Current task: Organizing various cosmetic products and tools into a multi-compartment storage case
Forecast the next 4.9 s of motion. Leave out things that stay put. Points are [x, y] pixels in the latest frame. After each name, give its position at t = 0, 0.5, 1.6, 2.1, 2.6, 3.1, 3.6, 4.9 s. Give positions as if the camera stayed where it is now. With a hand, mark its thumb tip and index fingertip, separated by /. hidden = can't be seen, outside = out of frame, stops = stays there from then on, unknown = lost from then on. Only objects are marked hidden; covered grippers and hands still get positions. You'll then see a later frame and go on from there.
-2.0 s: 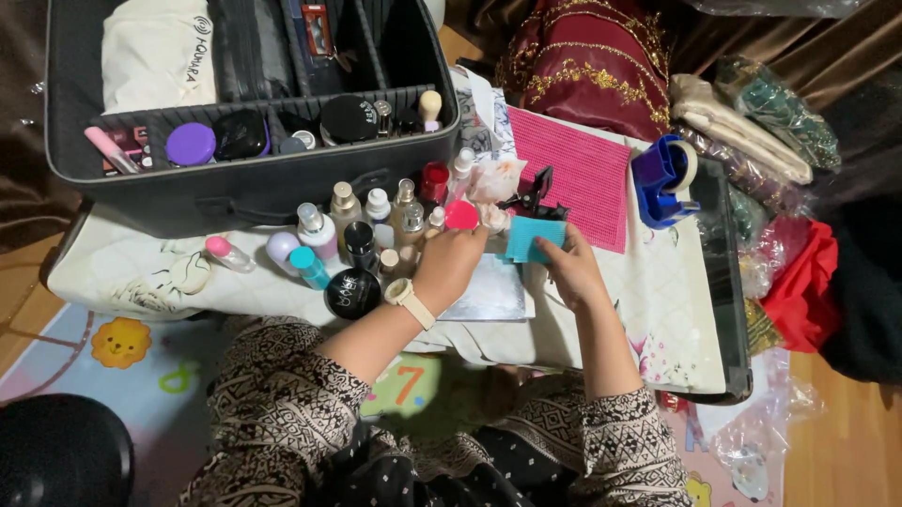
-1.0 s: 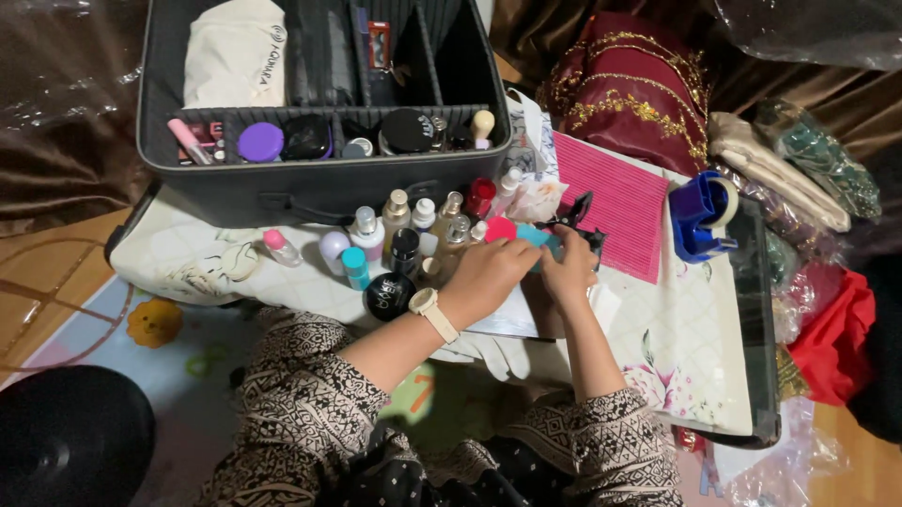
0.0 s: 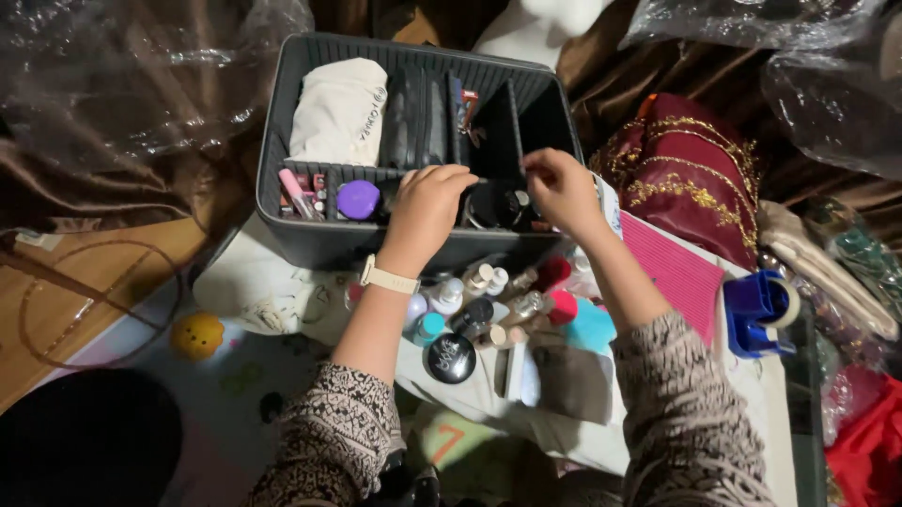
small metal makeup tools: [476, 135] hidden hidden hidden hidden hidden hidden [475, 113]
right hand: [530, 180]/[523, 167] [470, 137]/[478, 137] [472, 149]/[483, 144] [465, 147]/[471, 139] [474, 135]/[477, 131] [479, 139]/[481, 142] [473, 148]/[476, 147] [497, 121]/[499, 120]

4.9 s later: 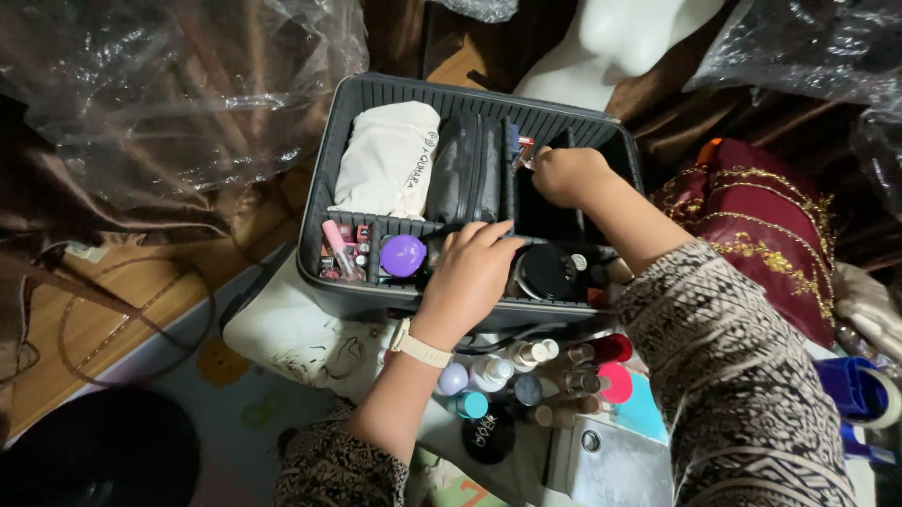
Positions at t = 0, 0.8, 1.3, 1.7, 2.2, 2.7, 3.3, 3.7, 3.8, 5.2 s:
small metal makeup tools: [528, 163] [707, 404] [702, 433] hidden hidden hidden hidden hidden hidden hidden
left hand: [512, 255]/[522, 243] [648, 404]/[692, 402] [647, 436]/[667, 438] [642, 427]/[653, 432] [666, 433]/[683, 438] [665, 381]/[691, 380] [502, 266]/[519, 257] [510, 260]/[525, 242] stops
right hand: [552, 175]/[554, 173] [705, 407]/[685, 420] [709, 441]/[720, 435] [667, 426]/[672, 412] [688, 439]/[686, 413] [684, 433]/[682, 410] [593, 266]/[582, 257] [530, 162]/[532, 152] [519, 152]/[524, 144] [524, 157]/[533, 135]

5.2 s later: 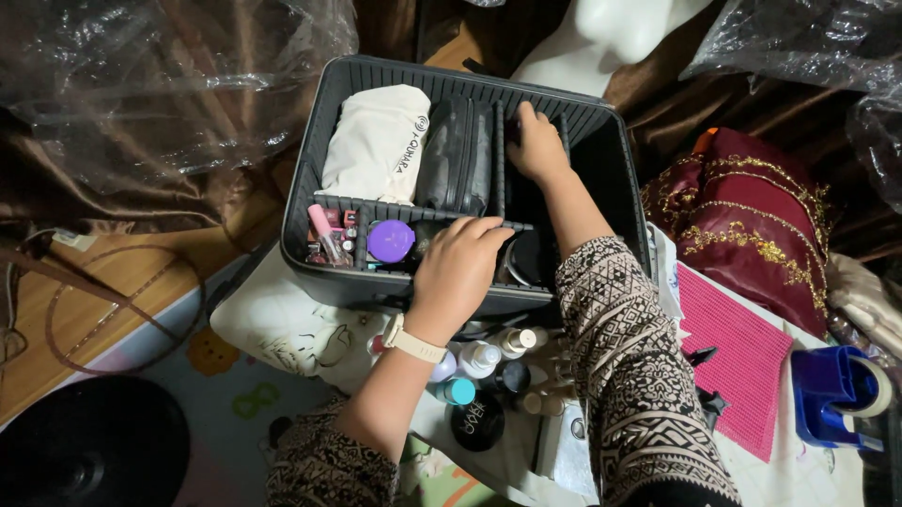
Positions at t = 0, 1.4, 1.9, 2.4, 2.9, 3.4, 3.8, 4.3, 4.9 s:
dark blue makeup palette: hidden [584, 147] [680, 361] [686, 398] [652, 374] [633, 354] [650, 352] [651, 379] [629, 386]
left hand: [494, 246]/[509, 230] [521, 272]/[526, 284] [584, 339]/[583, 345] [674, 395]/[695, 369] [661, 410]/[707, 376] [657, 388]/[690, 362] [689, 366]/[694, 352] [679, 387]/[684, 378] [688, 441]/[712, 414]
right hand: [512, 144]/[521, 121] [606, 175]/[616, 150] [697, 398]/[709, 391] [682, 422]/[690, 424] [678, 416]/[675, 403] [689, 418]/[696, 406] [678, 400]/[689, 391] [724, 412]/[724, 395] [715, 423]/[714, 407]

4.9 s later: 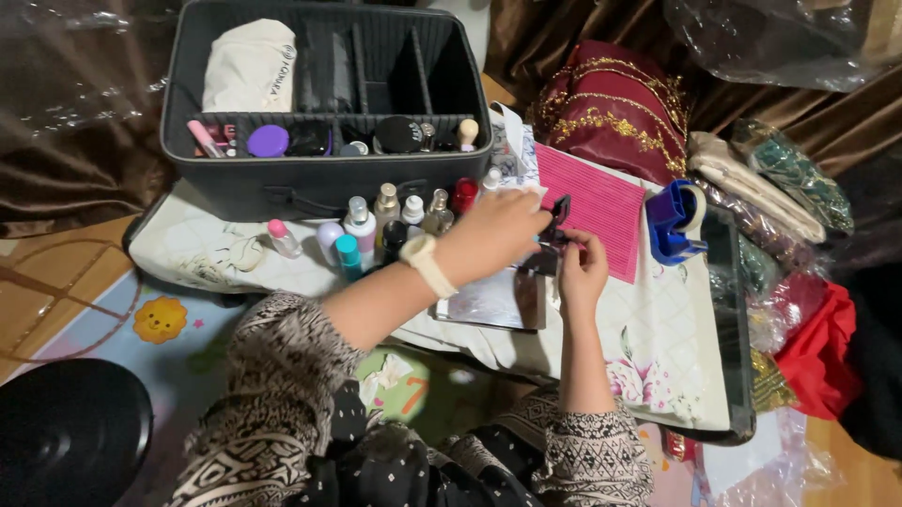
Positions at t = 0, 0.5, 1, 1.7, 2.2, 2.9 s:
left hand: [531, 246]/[541, 218] [360, 155]/[375, 147] [372, 154]/[385, 154] [370, 143]/[381, 137] [372, 137]/[385, 129] [420, 171]/[445, 163]
right hand: [568, 246]/[563, 232] [491, 188]/[474, 179] [421, 98]/[406, 93] [383, 108]/[406, 126] [415, 89]/[424, 97] [506, 122]/[497, 114]

